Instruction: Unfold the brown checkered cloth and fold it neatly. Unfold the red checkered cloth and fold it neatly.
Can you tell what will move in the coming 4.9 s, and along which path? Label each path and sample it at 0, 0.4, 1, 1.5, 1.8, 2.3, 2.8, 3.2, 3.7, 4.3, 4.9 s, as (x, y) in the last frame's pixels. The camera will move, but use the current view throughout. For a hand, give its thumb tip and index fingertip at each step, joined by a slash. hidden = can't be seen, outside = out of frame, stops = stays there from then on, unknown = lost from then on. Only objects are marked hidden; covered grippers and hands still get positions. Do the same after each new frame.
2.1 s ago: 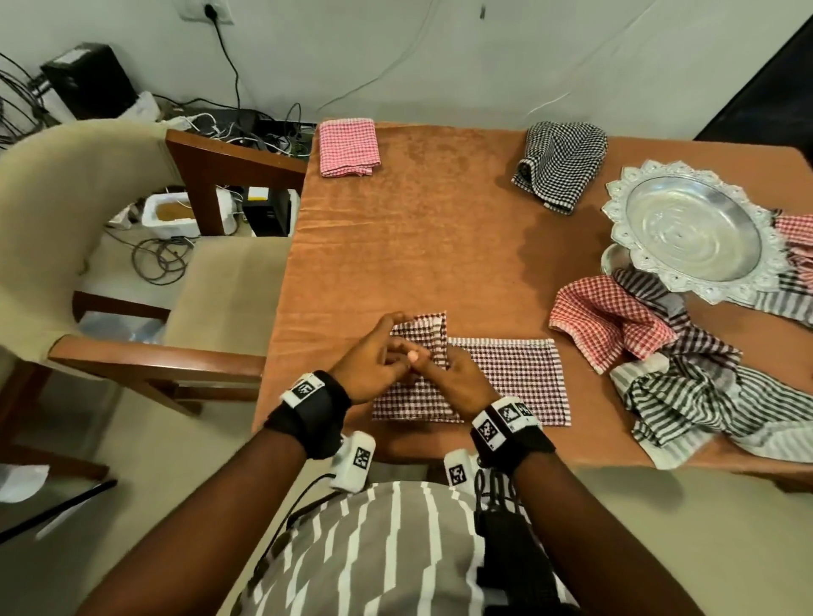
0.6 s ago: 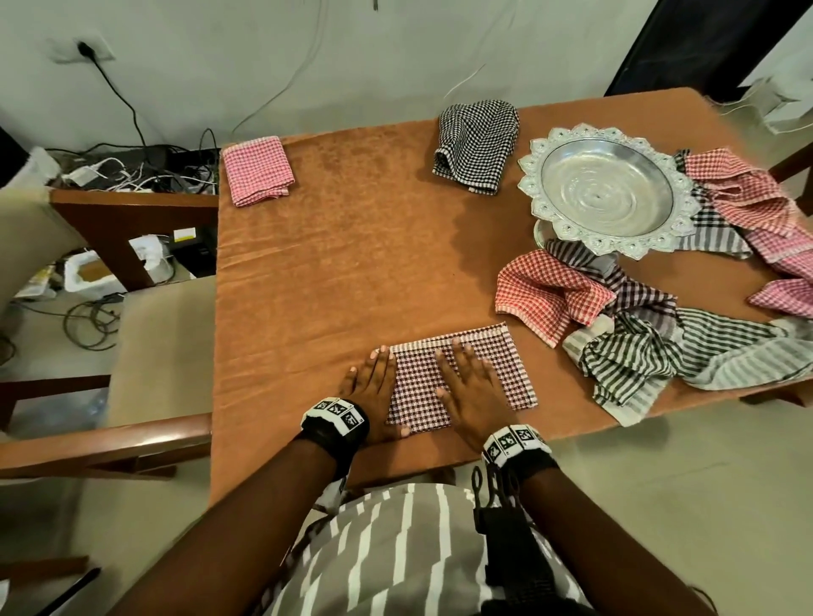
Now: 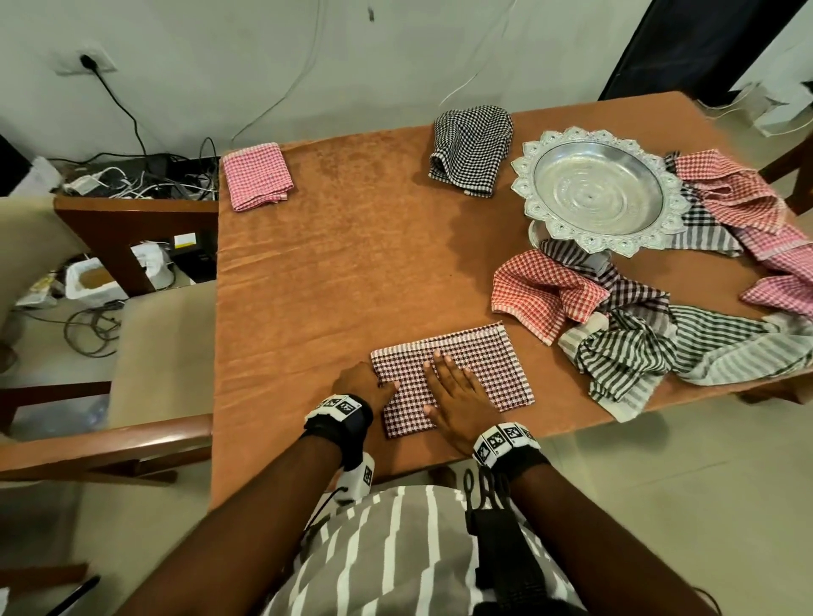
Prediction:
brown checkered cloth: (452, 380) (412, 382) (444, 381) (436, 382) (441, 381) (445, 380) (373, 367) (277, 298) (262, 278) (256, 264) (256, 264)
left hand: (399, 382)/(381, 385) (367, 371)/(350, 365) (437, 410)/(428, 347) (438, 414)/(425, 352) (441, 413)/(426, 350) (431, 373)/(417, 374) (347, 350)/(348, 348) (227, 332)/(254, 340) (258, 383)/(263, 382) (296, 392)/(290, 374) (411, 398)/(405, 357)
right hand: (425, 402)/(426, 361) (397, 365)/(396, 379) (472, 373)/(475, 358) (431, 378)/(439, 342) (455, 367)/(470, 333) (454, 365)/(469, 335) (385, 358)/(380, 347) (289, 287)/(287, 280) (255, 327)/(245, 298) (280, 317)/(269, 287) (514, 334)/(520, 311)

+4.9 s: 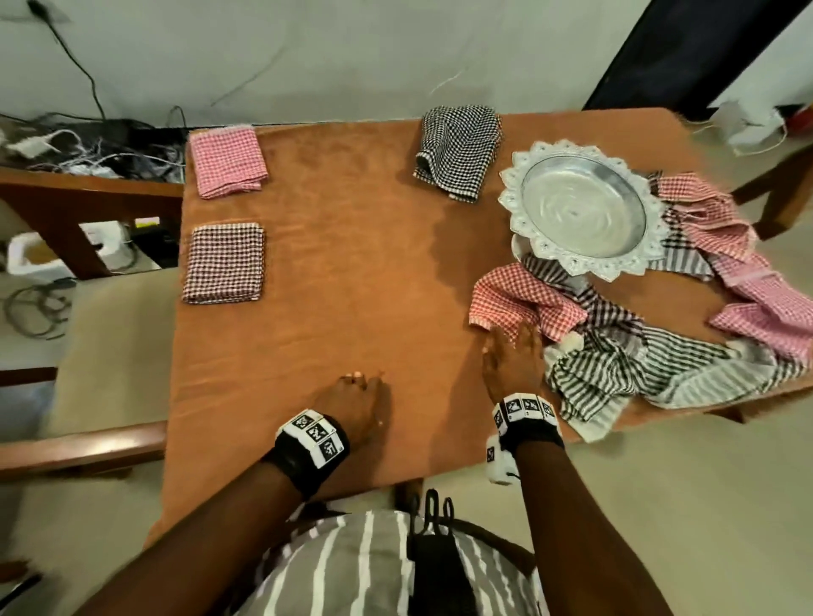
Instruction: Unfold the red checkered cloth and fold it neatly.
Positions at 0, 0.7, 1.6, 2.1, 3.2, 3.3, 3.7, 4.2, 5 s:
red checkered cloth: (521, 302) (481, 331) (364, 364) (329, 361) (378, 369) (378, 367) (376, 340) (372, 317) (342, 357)
left hand: (382, 414)/(379, 370) (381, 376)/(383, 349) (277, 338)/(293, 327) (228, 276)/(225, 269) (376, 314)/(368, 279) (382, 331)/(373, 283) (325, 328)/(310, 327) (165, 316)/(172, 295) (191, 417)/(193, 438)
right hand: (491, 350)/(498, 326) (408, 368)/(401, 372) (432, 330)/(449, 310) (462, 346)/(460, 340) (394, 300)/(374, 288) (380, 300)/(381, 273) (435, 251)/(433, 245) (559, 232)/(555, 229) (492, 378)/(482, 377)

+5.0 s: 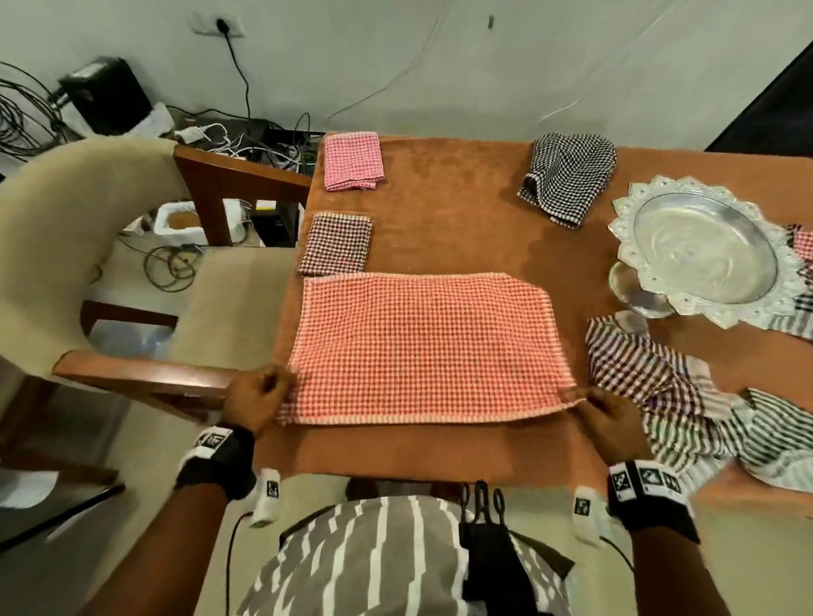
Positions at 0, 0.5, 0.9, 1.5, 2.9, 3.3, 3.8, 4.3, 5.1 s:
red checkered cloth: (428, 349) (428, 377) (428, 374) (428, 374) (428, 374) (428, 374) (430, 375) (437, 378) (440, 405)
left hand: (293, 372)/(291, 391) (315, 400)/(306, 396) (388, 415)/(381, 368) (365, 356)/(341, 317) (357, 423)/(353, 374) (343, 427)/(335, 381) (358, 453)/(361, 443) (328, 430)/(333, 421) (298, 460)/(302, 454)
right hand: (574, 402)/(565, 397) (562, 416)/(549, 404) (426, 424)/(426, 381) (452, 360)/(461, 322) (426, 422)/(436, 379) (504, 428)/(529, 392) (495, 449)/(495, 440) (509, 448)/(513, 432) (590, 464)/(588, 453)

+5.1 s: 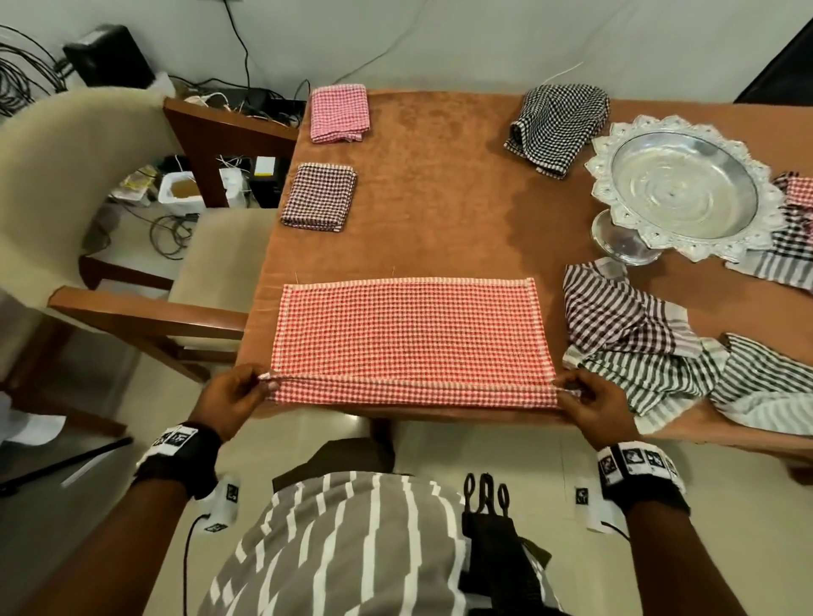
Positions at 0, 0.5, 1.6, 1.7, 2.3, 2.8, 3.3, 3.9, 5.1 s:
red checkered cloth: (412, 340) (402, 315) (407, 314) (407, 314) (407, 314) (413, 314) (456, 311) (482, 316) (482, 315)
left hand: (273, 386)/(277, 381) (266, 291)/(260, 291) (370, 330)/(367, 296) (371, 333)/(370, 296) (293, 318)/(267, 300) (297, 314)/(282, 316) (400, 311)/(402, 269) (426, 337)/(427, 292) (430, 310)/(417, 303)
right hand: (557, 397)/(554, 386) (538, 279)/(548, 271) (393, 329)/(394, 293) (384, 338)/(383, 301) (495, 321)/(525, 299) (394, 335)/(407, 309) (461, 301)/(464, 293) (433, 323)/(439, 285) (446, 319)/(469, 294)

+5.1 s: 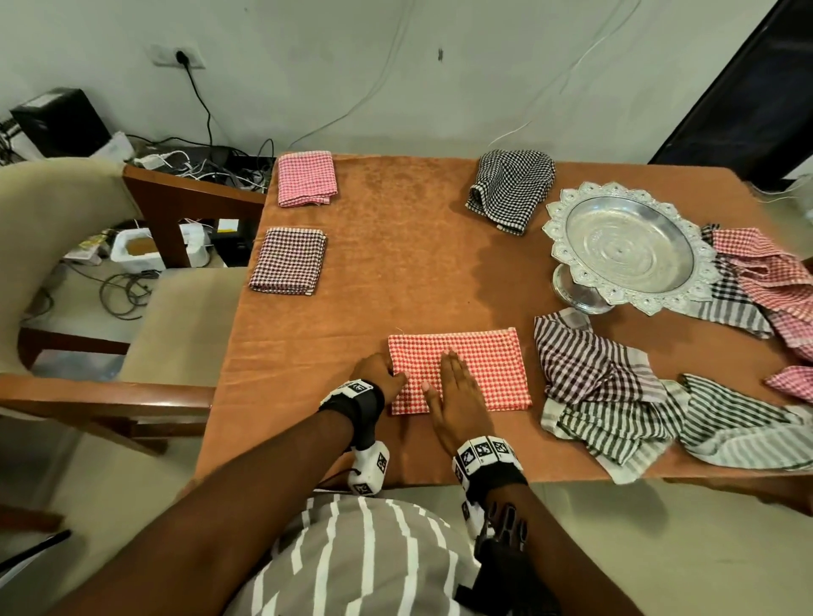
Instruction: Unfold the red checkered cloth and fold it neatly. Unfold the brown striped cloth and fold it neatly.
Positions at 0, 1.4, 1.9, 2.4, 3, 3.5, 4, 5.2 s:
red checkered cloth: (459, 371) (431, 378) (432, 382) (447, 380) (444, 314) (425, 214) (421, 183) (424, 177)
left hand: (407, 372)/(393, 365) (414, 402)/(423, 359) (420, 411)/(423, 354) (435, 382)/(432, 381) (420, 316)/(417, 309) (393, 330)/(377, 282) (388, 337)/(376, 283) (394, 331)/(381, 284)
right hand: (425, 384)/(445, 353) (413, 395)/(421, 360) (436, 444)/(447, 404) (462, 439)/(462, 419) (452, 328)/(459, 308) (436, 228)/(460, 204) (400, 229)/(406, 216) (491, 333)/(499, 319)

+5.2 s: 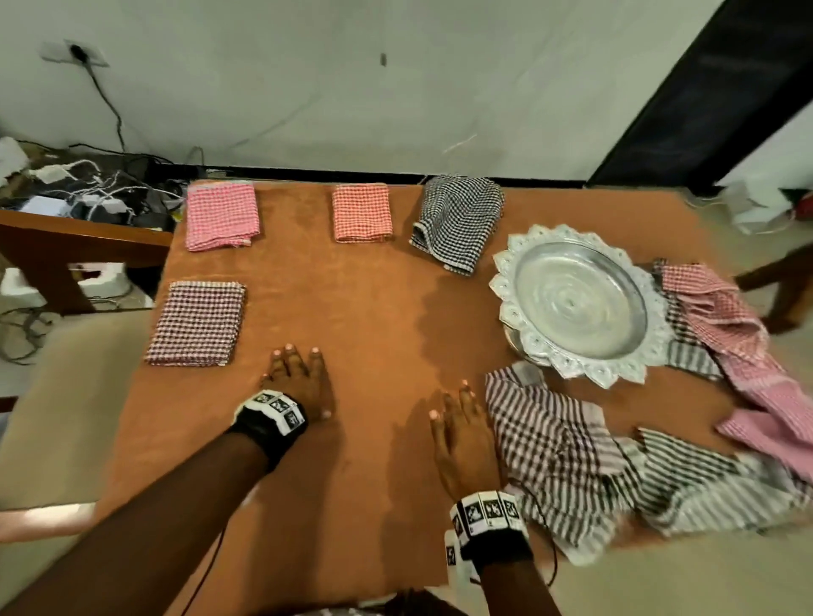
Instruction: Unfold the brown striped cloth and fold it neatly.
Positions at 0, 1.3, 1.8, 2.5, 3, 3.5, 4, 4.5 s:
brown striped cloth: (554, 445) (370, 451) (385, 474) (369, 433) (335, 470) (355, 431) (342, 327) (343, 497)
left hand: (327, 405)/(311, 348) (355, 511)/(371, 483) (318, 509)/(298, 490) (269, 529)/(275, 520) (295, 470)/(301, 464) (156, 310)/(164, 302) (15, 382)/(24, 378) outside
right hand: (436, 411)/(445, 387) (395, 502)/(394, 489) (397, 477)/(385, 481) (451, 512)/(429, 526) (331, 498)/(331, 500) (478, 396)/(472, 389) (572, 409)/(566, 393) outside

